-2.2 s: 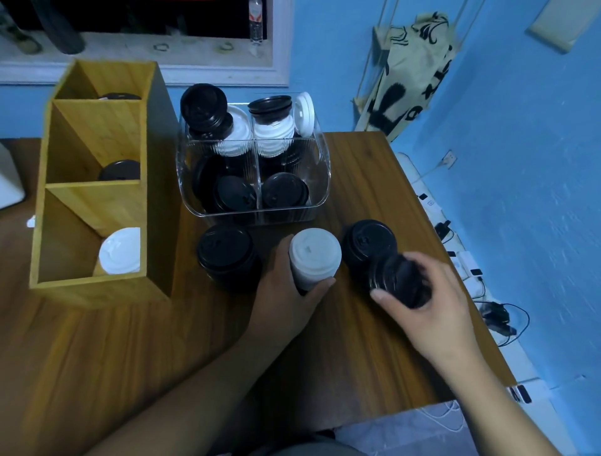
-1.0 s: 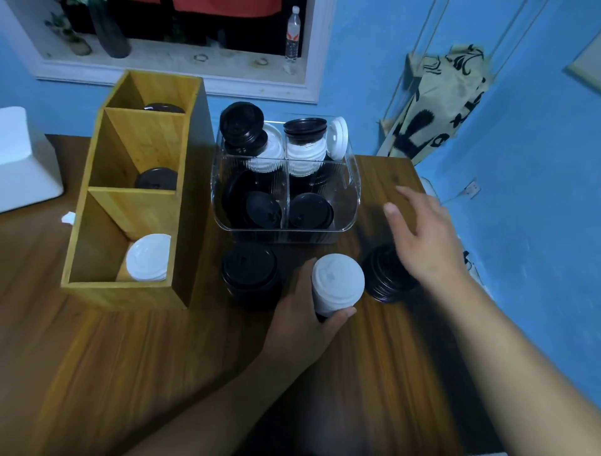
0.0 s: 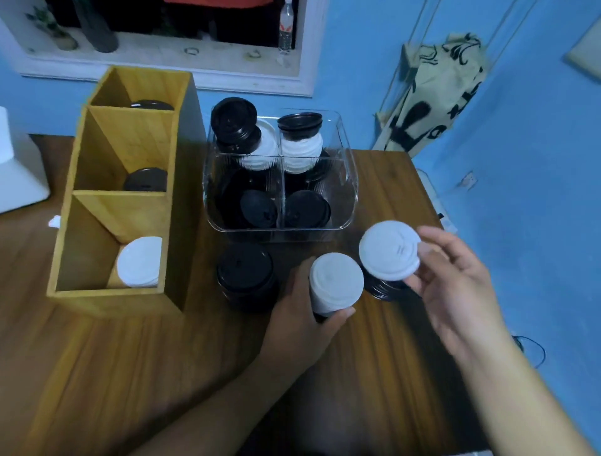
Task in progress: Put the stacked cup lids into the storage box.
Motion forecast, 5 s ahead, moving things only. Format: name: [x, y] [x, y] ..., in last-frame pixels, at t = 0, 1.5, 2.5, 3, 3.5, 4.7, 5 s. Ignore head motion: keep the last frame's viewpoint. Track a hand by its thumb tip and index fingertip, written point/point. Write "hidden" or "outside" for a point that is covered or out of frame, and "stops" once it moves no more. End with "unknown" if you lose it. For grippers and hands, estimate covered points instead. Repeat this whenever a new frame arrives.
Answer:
small bunch of black cup lids: [394, 267] [394, 267] [394, 267] [398, 265] [415, 248] [428, 285] [424, 286]
white cup lid: [390, 250] [369, 348] [337, 281] stops
right hand: [420, 250]/[418, 234] [349, 370]/[371, 317] [341, 302]/[334, 278] [393, 268]/[407, 233] [411, 256]/[419, 220] [421, 303]/[426, 259] [406, 309]/[422, 259]

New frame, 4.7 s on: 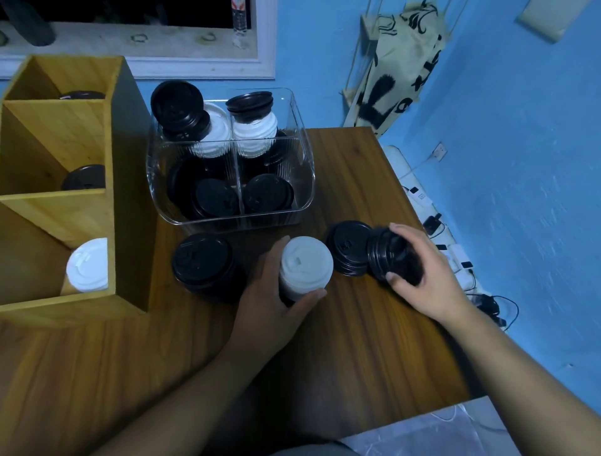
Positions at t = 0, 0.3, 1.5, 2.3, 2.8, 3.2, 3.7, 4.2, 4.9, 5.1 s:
small bunch of black cup lids: [393, 256] [388, 257] [343, 235] stops
black cup lid: [250, 103] [250, 103] [250, 103] [245, 105] [358, 246] [357, 304] [348, 315] [289, 327] [198, 260] [200, 260]
left hand: [322, 292]/[288, 238] [321, 293]/[288, 239] [323, 291]/[288, 237] [316, 285]/[277, 238] [316, 285]/[278, 239] [315, 286]/[271, 237] [297, 334]/[259, 267] [227, 322]/[163, 266] [220, 287]/[189, 238] [221, 285]/[180, 232]
right hand: [387, 274]/[389, 230] [372, 281]/[384, 231] [332, 263]/[333, 213] [259, 116]/[254, 107] [387, 242]/[369, 248] [389, 299]/[378, 299] [341, 340]/[348, 276] [268, 359]/[282, 294] [186, 285]/[183, 235] [186, 281]/[187, 234]

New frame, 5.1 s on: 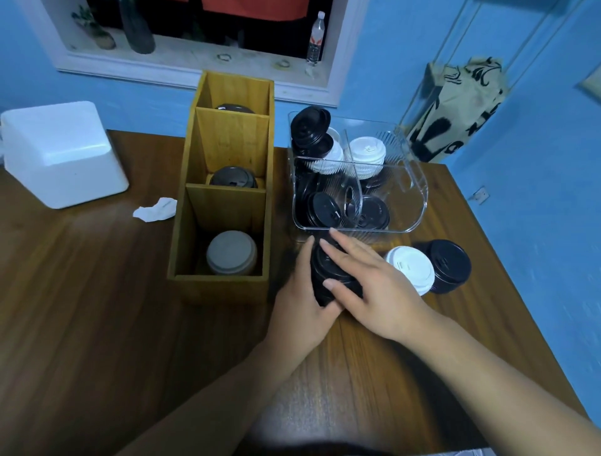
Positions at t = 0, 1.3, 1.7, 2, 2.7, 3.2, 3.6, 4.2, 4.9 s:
white cup lid: [367, 150] [414, 205] [399, 354] [400, 359] [426, 268] [407, 266] [412, 267] stops
white cup lid: hidden [367, 158] [367, 158] [367, 158] [367, 158] [367, 158] [367, 158] [365, 152] [396, 365]
left hand: [344, 289]/[314, 236] [355, 299]/[326, 241] [353, 298]/[322, 240] [352, 296]/[320, 240] [357, 297]/[322, 240] [357, 298]/[323, 240] [357, 299]/[326, 241] [360, 299]/[329, 239] [355, 298]/[324, 241]
right hand: [328, 280]/[324, 238] [401, 220]/[415, 186] [379, 371]/[403, 326] [392, 389]/[392, 331] [413, 277]/[430, 249] [399, 279]/[409, 257] [413, 212]/[409, 195] [367, 149]/[368, 133] [391, 350]/[381, 328]

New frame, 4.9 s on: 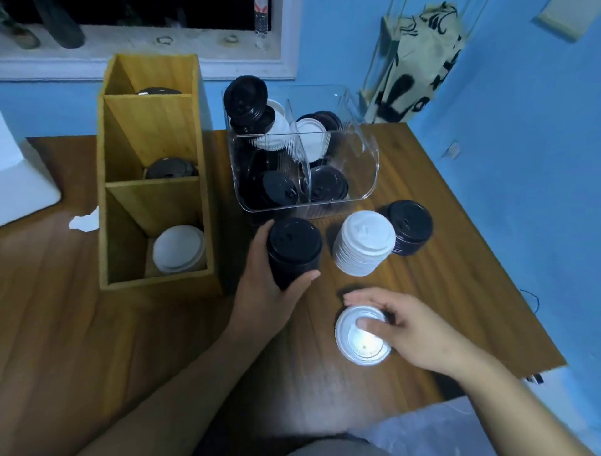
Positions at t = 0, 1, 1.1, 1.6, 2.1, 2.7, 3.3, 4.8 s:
white cup lid: [362, 335] [360, 324] [360, 322] [370, 232] stops
black cup lid: hidden [255, 176] [255, 176] [255, 176] [255, 176] [252, 163] [348, 281] [418, 286]
left hand: [314, 275]/[274, 222] [314, 273]/[274, 222] [315, 274]/[273, 222] [317, 274]/[275, 219] [317, 276]/[276, 220] [309, 270]/[259, 218] [307, 273]/[262, 219] [309, 271]/[265, 220]
right hand: [358, 321]/[346, 300] [350, 344]/[359, 293] [349, 344]/[358, 296] [356, 245]/[370, 215] [356, 247]/[364, 218] [262, 172]/[237, 149] [375, 275]/[364, 269] [414, 309]/[418, 263]

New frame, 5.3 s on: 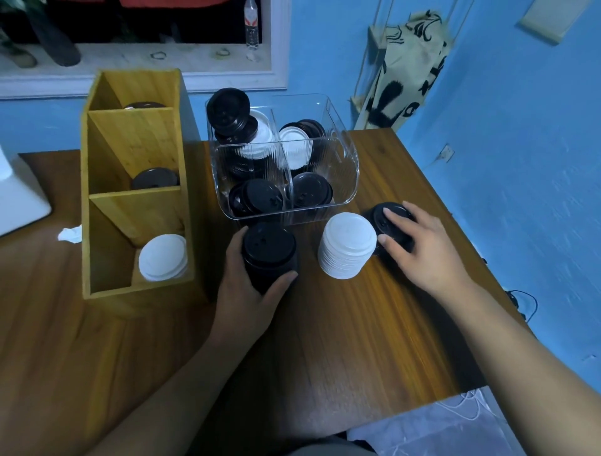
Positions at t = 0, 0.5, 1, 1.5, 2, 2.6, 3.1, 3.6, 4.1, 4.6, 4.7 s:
black cup lid: [393, 225] [383, 217] [383, 217] [383, 217] hidden hidden hidden hidden hidden hidden hidden
black cup lid: [312, 191] [312, 191] [303, 188] [415, 170] [386, 215] stops
black cup lid: hidden hidden hidden [312, 190] [312, 190] [312, 190] [302, 189] [339, 176] [398, 334] [389, 330] [390, 327]
right hand: [383, 238]/[387, 212] [380, 186]/[375, 185] [296, 210]/[296, 184] [390, 175]/[417, 139] [369, 216]/[386, 192] [379, 188]/[383, 172] [295, 209]/[300, 202] [363, 162]/[353, 166] [381, 290]/[371, 297] [371, 343]/[388, 291] [387, 356]/[383, 288]

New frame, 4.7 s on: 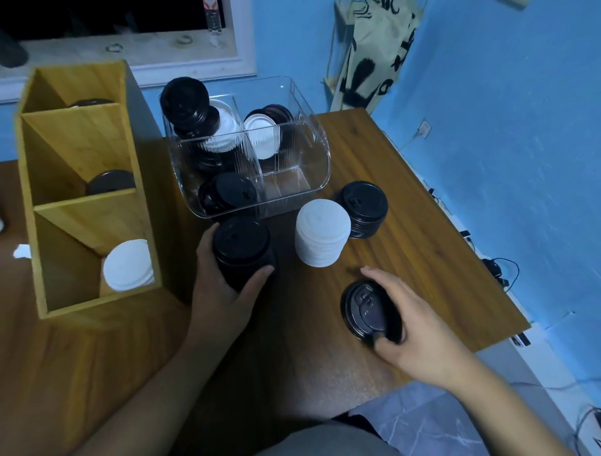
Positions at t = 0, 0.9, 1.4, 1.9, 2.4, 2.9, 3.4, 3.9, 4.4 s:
black cup lid: [371, 311] [382, 247] [364, 199] [357, 195] [361, 191] [361, 191] [361, 191] [361, 191] hidden
black cup lid: [236, 191] [236, 191] [236, 191] [236, 191] [225, 184] [239, 181] [335, 296] [345, 304] [373, 191]
right hand: [370, 340]/[360, 273] [367, 270]/[381, 225] [351, 219]/[354, 182] [366, 200]/[359, 179] [213, 187]/[208, 174] [237, 172]/[223, 165] [347, 277]/[327, 273] [330, 325]/[343, 275] [361, 195]/[376, 166]

